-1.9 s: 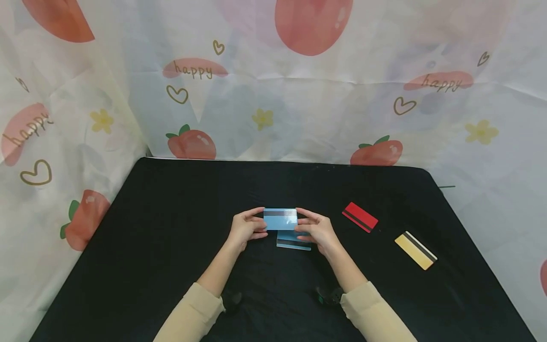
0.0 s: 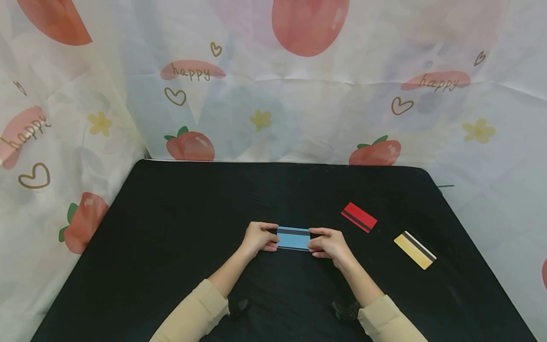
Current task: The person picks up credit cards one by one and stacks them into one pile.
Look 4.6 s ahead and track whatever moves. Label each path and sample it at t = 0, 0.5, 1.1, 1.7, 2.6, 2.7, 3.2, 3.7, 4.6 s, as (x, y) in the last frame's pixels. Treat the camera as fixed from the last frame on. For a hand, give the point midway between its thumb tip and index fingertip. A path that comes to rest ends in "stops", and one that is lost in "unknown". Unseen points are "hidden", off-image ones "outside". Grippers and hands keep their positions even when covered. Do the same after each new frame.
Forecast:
left hand: (289, 231) (289, 232) (289, 232) (289, 232) (289, 232) (289, 232) (290, 230) (304, 221) (337, 211)
right hand: (318, 236) (318, 236) (317, 236) (317, 236) (317, 236) (317, 236) (320, 234) (344, 224) (378, 218)

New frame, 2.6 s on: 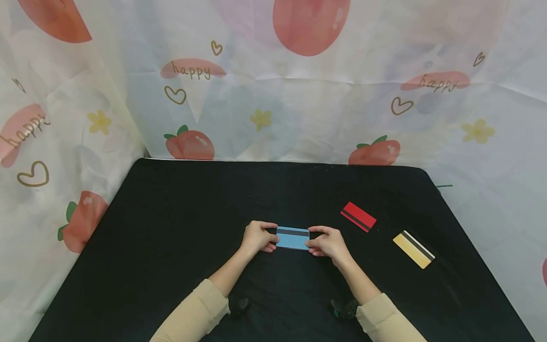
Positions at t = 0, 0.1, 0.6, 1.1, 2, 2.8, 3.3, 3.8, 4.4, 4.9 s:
left hand: (289, 231) (289, 231) (290, 229) (304, 221) (337, 210) (348, 204) (356, 201) (355, 202) (352, 207) (351, 211)
right hand: (316, 236) (316, 236) (319, 233) (344, 224) (377, 217) (395, 220) (393, 217) (391, 217) (389, 218) (385, 218)

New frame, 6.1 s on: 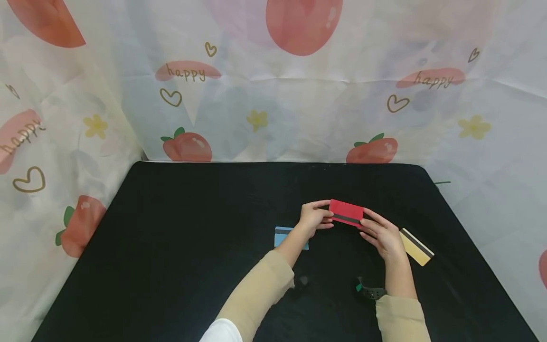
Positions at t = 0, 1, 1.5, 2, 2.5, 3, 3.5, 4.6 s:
red card: (346, 213) (326, 213) (314, 215) (304, 219) (298, 223) (293, 228) (291, 234) (292, 237)
left hand: (342, 207) (320, 208) (309, 209) (300, 214) (294, 219) (288, 224) (287, 229) (288, 231)
right hand: (371, 211) (350, 212) (340, 214) (329, 217) (323, 221) (318, 227) (317, 232) (316, 235)

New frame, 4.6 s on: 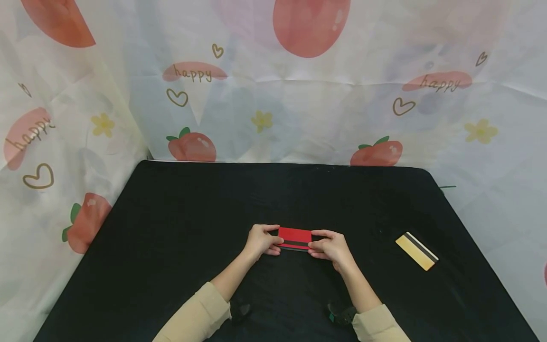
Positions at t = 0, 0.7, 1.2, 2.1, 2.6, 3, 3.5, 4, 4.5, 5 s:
left hand: (291, 232) (291, 232) (291, 232) (291, 233) (291, 229) (306, 229) (327, 228) (347, 228) (363, 234) (375, 232)
right hand: (319, 237) (318, 236) (319, 237) (320, 237) (328, 232) (342, 231) (369, 235) (391, 240) (415, 249) (435, 253)

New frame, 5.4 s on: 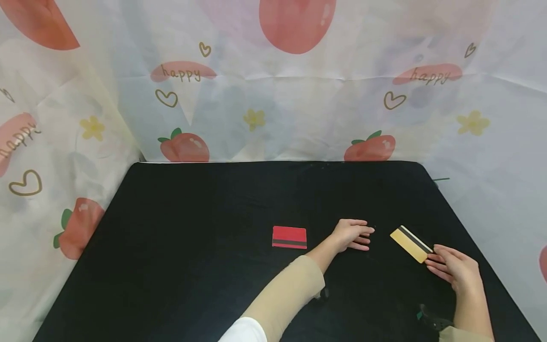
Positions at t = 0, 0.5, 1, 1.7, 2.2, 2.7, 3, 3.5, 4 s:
gold card: (411, 244) (411, 244) (411, 244) (406, 246) (400, 247) (391, 243) (387, 242) (385, 237) (377, 230)
left hand: (380, 227) (392, 225) (402, 225) (397, 226) (394, 229) (385, 234) (382, 233) (377, 230) (371, 225)
right hand: (442, 247) (446, 242) (444, 243) (439, 241) (435, 239) (428, 237) (425, 237) (408, 235) (401, 230)

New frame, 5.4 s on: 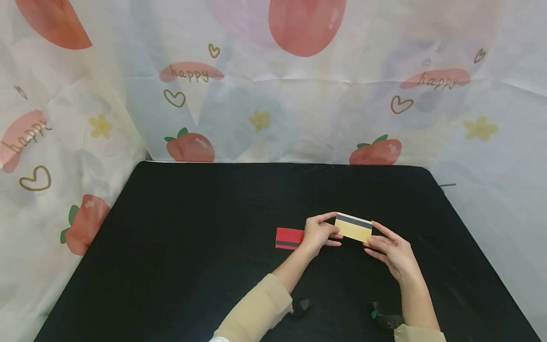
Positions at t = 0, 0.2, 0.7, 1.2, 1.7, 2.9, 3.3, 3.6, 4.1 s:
gold card: (353, 227) (347, 226) (332, 226) (320, 227) (306, 229) (294, 237) stops
left hand: (349, 220) (343, 220) (327, 221) (315, 221) (302, 224) (288, 233) stops
right hand: (379, 229) (373, 229) (357, 227) (345, 228) (332, 229) (318, 236) stops

